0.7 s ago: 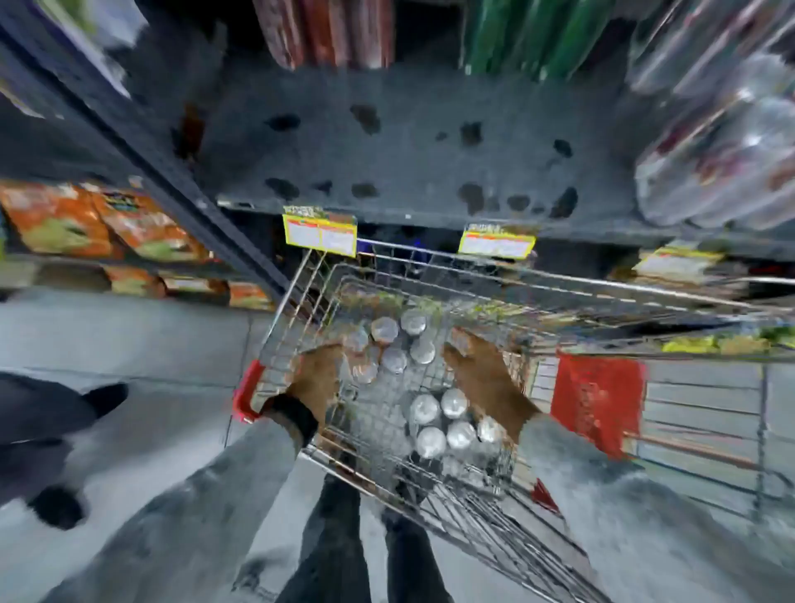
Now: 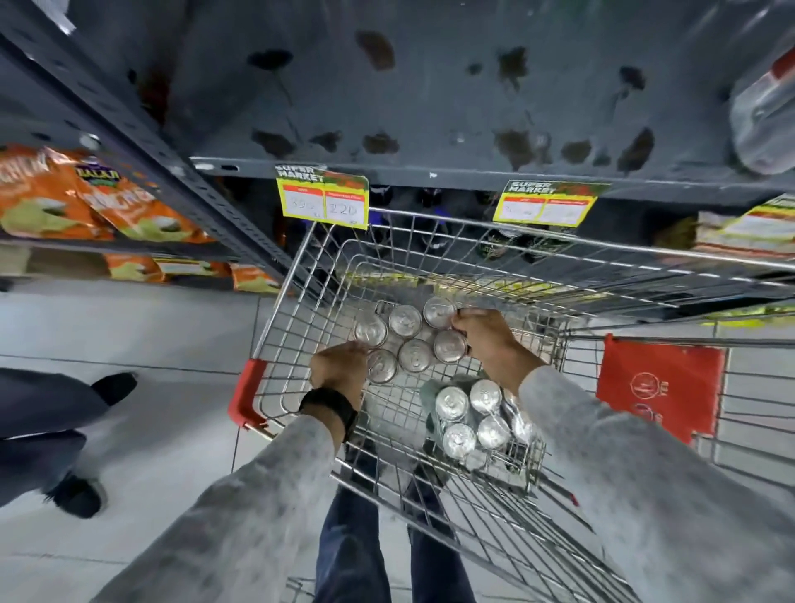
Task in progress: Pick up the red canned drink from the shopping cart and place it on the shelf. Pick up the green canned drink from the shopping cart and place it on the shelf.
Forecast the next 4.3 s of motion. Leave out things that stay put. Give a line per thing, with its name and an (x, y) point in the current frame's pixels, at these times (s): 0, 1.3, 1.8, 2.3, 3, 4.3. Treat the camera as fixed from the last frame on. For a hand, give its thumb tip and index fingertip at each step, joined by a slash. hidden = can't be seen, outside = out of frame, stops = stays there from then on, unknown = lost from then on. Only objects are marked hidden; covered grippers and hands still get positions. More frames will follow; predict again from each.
six-pack of red Coca-Cola cans: (409, 339) (315, 8) (307, 32) stops
six-pack of green cans: (481, 420) (481, 420) (481, 420) (481, 420) (495, 411) outside
left hand: (365, 347)/(366, 351) outside (203, 59)/(174, 9) (428, 390)/(433, 402) (432, 400)/(434, 398) outside
right hand: (450, 319)/(448, 322) outside (523, 15)/outside (554, 407)/(548, 389) (546, 399)/(546, 399) outside

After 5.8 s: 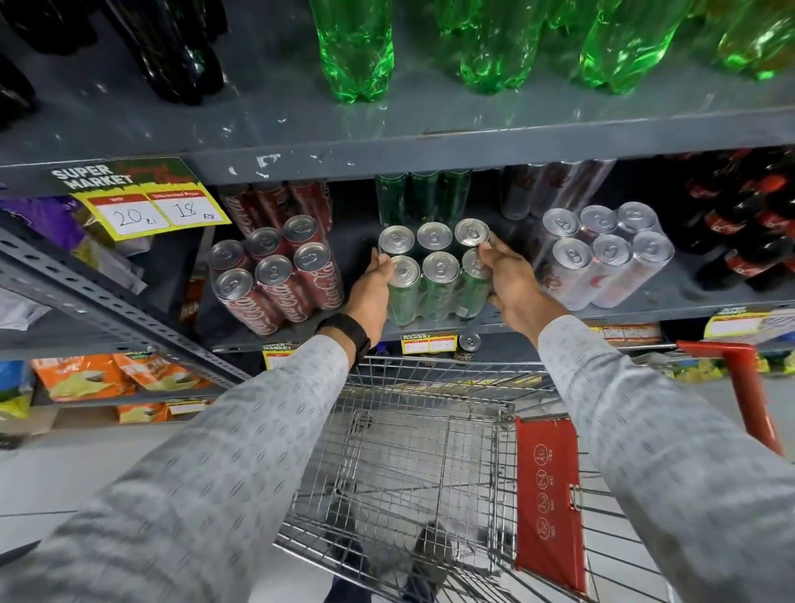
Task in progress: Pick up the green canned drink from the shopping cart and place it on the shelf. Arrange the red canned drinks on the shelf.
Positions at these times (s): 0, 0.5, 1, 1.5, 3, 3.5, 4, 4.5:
left hand: (393, 259)/(385, 253) (391, 258)/(384, 249) (389, 253)/(383, 248) (376, 251)/(359, 241) (200, 272)/(228, 276) stops
right hand: (480, 248)/(480, 238) (480, 249)/(484, 238) (478, 245)/(484, 236) (483, 226)/(507, 216) (302, 272)/(313, 269) (301, 273)/(305, 272) (300, 271)/(306, 268) (298, 269)/(304, 264)

